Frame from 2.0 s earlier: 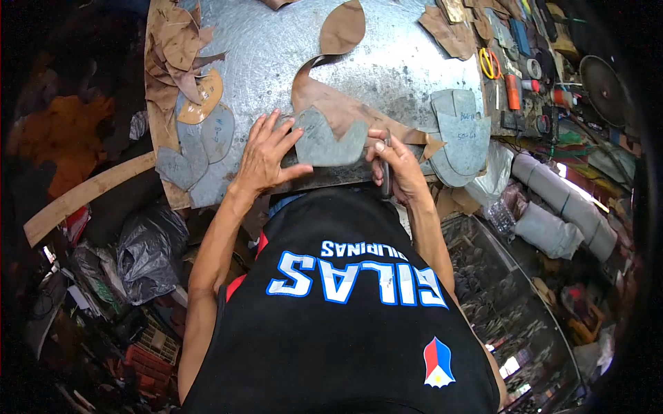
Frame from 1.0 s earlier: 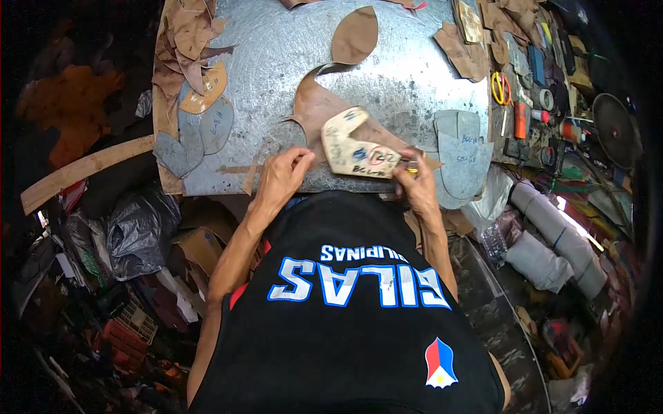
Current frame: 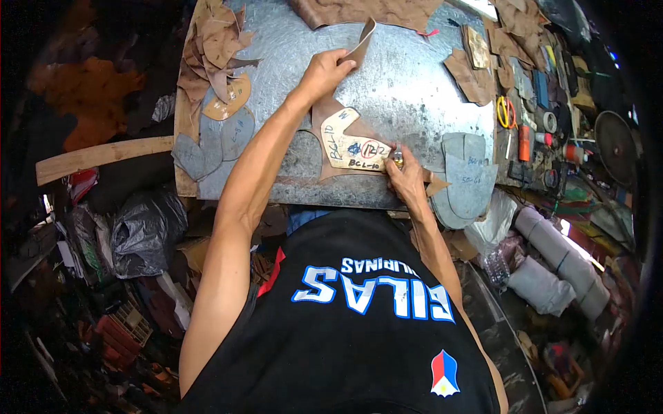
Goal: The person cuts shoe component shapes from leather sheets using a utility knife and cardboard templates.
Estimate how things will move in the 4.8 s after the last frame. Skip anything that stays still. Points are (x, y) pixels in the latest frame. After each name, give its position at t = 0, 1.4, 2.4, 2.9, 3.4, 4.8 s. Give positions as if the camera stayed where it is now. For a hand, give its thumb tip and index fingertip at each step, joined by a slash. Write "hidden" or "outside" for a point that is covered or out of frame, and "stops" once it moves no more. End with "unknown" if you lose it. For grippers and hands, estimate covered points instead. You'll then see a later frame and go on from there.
white V-shaped cardboard template: (350, 149) (350, 153) (352, 150) (350, 151) (350, 153) (352, 206)
utility knife: (398, 157) (400, 171) (398, 170) (399, 173) (400, 172) (392, 235)
irregular brown leather sheet: (327, 112) (339, 113) (339, 113) (339, 113) (339, 113) (350, 138)
leaf-shaped brown leather piece: (363, 43) (371, 59) stops
left hand: (355, 65)/(352, 58) (335, 176)/(322, 130) unknown
right hand: (388, 160)/(393, 144) (388, 173)/(393, 147) (389, 172)/(394, 149) (388, 174)/(395, 149) (386, 174)/(394, 150) (380, 227)/(385, 216)

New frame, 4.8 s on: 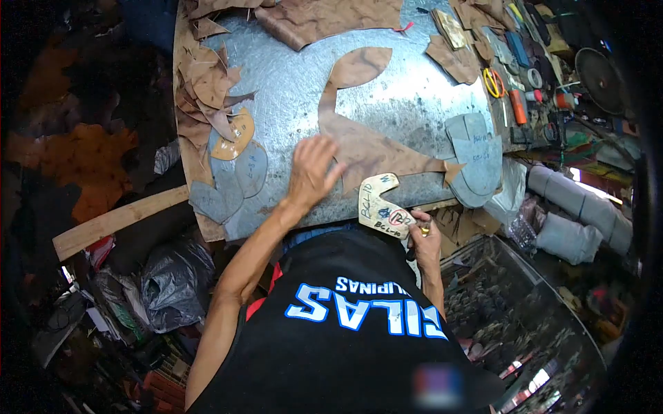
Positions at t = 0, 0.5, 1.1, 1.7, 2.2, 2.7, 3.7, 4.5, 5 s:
white V-shaped cardboard template: (379, 211) (381, 182) stops
utility knife: (423, 229) (401, 138) (333, 102) (386, 159) (398, 141) (422, 111) (431, 151) (496, 153) (474, 170)
irregular brown leather sheet: (365, 148) (357, 143) (350, 146) (350, 138) (350, 138) (375, 104) (389, 142) (371, 120) (371, 120)
leaf-shaped brown leather piece: (360, 66) (364, 70) (362, 70) (367, 68) (200, 81) (206, 83) stops
left hand: (343, 170)/(338, 149) (329, 97)/(332, 84) (319, 102)/(326, 91) (346, 74)/(340, 54) (191, 89)/(189, 88) (332, 121)/(323, 97) (367, 115)/(354, 111) (313, 137)/(302, 131) (277, 192)/(259, 180)
right hand: (410, 224)/(411, 213) (400, 140)/(400, 128) (341, 108)/(332, 96) (385, 166)/(386, 141) (394, 151)/(398, 136) (406, 122)/(409, 119) (422, 156)/(422, 155) (488, 154)/(498, 145) (465, 168)/(472, 146)

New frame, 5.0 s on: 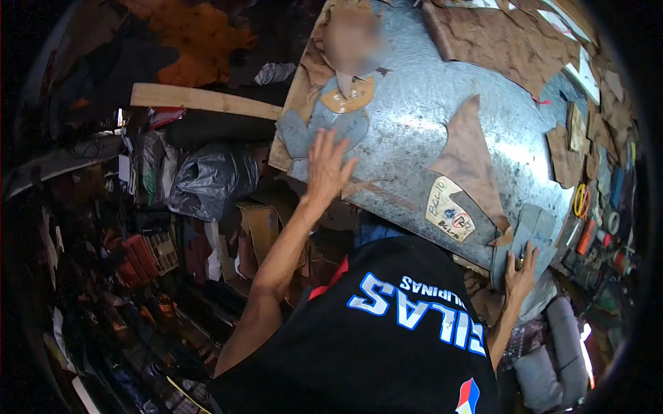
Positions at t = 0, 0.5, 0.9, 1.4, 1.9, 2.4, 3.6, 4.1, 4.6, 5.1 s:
white V-shaped cardboard template: (445, 213) (445, 213) (445, 213) (445, 213) (445, 213) (445, 213) (418, 205) (374, 179) (346, 159) (346, 159)
utility knife: (519, 261) (524, 256) (529, 256) (412, 180) (400, 167) (386, 152) (542, 241) (508, 145) (474, 209) (443, 204)
irregular brown leather sheet: (468, 160) (468, 160) (468, 160) (468, 160) (468, 160) (468, 160) (468, 160) (482, 180) (474, 184) (480, 198)
tan curved template with gray back: hidden hidden hidden (360, 159) (361, 155) (364, 157) (514, 222) (467, 148) (466, 160) (462, 170)
gray curved template with blue writing: (351, 128) (351, 128) (352, 124) (369, 149) (359, 144) (350, 140) (347, 103) stops
left hand: (358, 165)/(350, 145) (352, 111)/(334, 87) (365, 154)/(351, 120) (365, 191)/(364, 157) (338, 162)/(343, 145) (337, 157)/(340, 142) (398, 224)/(416, 212) (393, 167)/(399, 149) (454, 153)/(459, 126) (445, 167)/(454, 141)
right hand: (513, 254)/(531, 241) (515, 252)/(532, 241) (520, 252)/(535, 243) (401, 177)/(414, 163) (385, 157)/(391, 154) (375, 159)/(385, 145) (536, 226)/(540, 218) (503, 153)/(507, 140) (472, 216)/(490, 193) (442, 211)/(452, 200)

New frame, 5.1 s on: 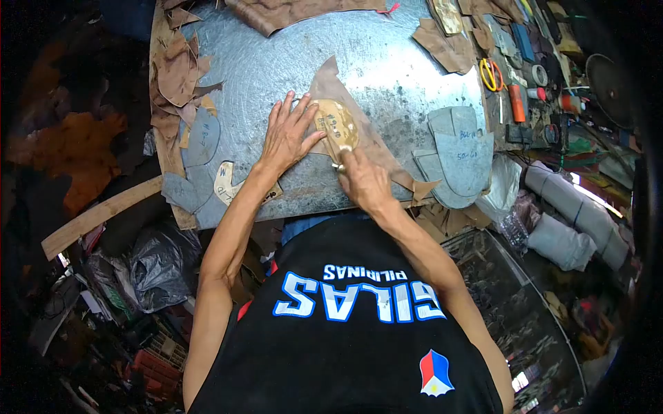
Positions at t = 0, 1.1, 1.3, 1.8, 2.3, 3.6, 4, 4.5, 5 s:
utility knife: (340, 169) (361, 136) (362, 135) (362, 135) (382, 136) (318, 107) (317, 109) (316, 128) (325, 154)
irregular brown leather sheet: (371, 140) (353, 149) stops
left hand: (321, 133)/(314, 104) (329, 133)/(324, 101) (329, 134)/(324, 102) (328, 136)/(323, 103) (327, 134)/(321, 103) (376, 130)/(352, 100) (373, 132)/(348, 101) (369, 121)/(350, 107) (316, 133)/(333, 130)
right hand: (344, 175)/(346, 159) (357, 138)/(359, 116) (357, 139)/(360, 117) (356, 138)/(359, 119) (369, 137)/(375, 121) (313, 109)/(319, 97) (312, 108)/(319, 101) (319, 135)/(323, 132) (329, 158)/(329, 146)

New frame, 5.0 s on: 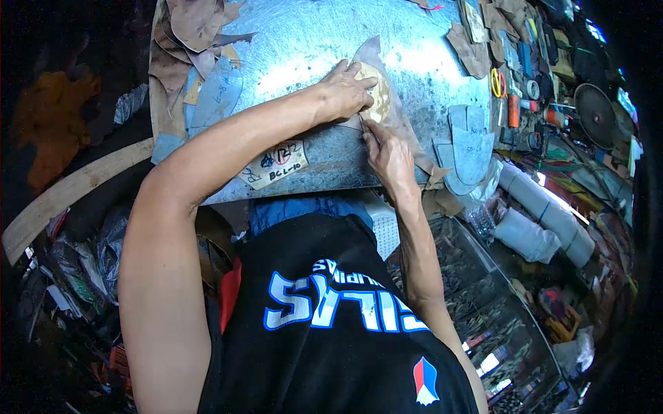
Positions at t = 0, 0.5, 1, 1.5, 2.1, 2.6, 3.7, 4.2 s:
utility knife: (366, 129) (387, 160) (369, 61) (368, 63) (384, 69) (395, 80) (393, 127) (381, 133)
left hand: (353, 106)/(367, 107) (349, 113)/(364, 105) (363, 116)/(365, 104) stops
right hand: (371, 134)/(369, 122) (390, 158)/(390, 146) (381, 66)/(374, 58) (378, 66)/(371, 57) (393, 71)/(386, 64) (402, 84)/(397, 77) (396, 126)/(400, 116) (381, 135)/(386, 132)

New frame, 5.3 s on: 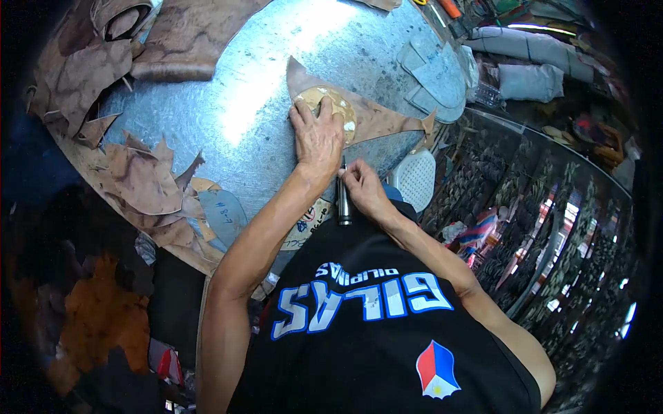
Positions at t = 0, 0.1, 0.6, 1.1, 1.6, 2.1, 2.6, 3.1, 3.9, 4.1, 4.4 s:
utility knife: (343, 197) (351, 194) (414, 125) (423, 156) (398, 133) (420, 155) (423, 158) (432, 147) (386, 45) outside outside
irregular brown leather sheet: (371, 118) (371, 118) (377, 120) (393, 124) (392, 116) (390, 122) (406, 144) hidden hidden hidden hidden
tan curved template with gray back: (331, 112) (331, 110) (336, 112) (333, 114) (326, 109) (325, 107) (332, 115) (333, 115) (362, 54) outside outside
small curved leather cutout: hidden hidden hidden hidden (325, 141) (323, 142) (328, 146) (326, 144) (316, 160) (320, 154) (336, 149)
left hand: (339, 136)/(330, 118) (340, 136)/(331, 119) (341, 136)/(331, 117) (338, 136)/(328, 119) (375, 129)/(374, 110) (373, 129)/(373, 112) (401, 154)/(402, 145) (336, 142)/(307, 106) (335, 146)/(302, 110) (336, 143)/(300, 110) (330, 129)/(315, 113)
right hand: (341, 172)/(346, 176) (348, 170)/(351, 174) (408, 132)/(410, 128) (410, 150)/(407, 148) (403, 135)/(393, 122) (429, 154)/(423, 144) (417, 166)/(415, 154) (426, 152)/(427, 134) (387, 51)/(381, 43) outside outside

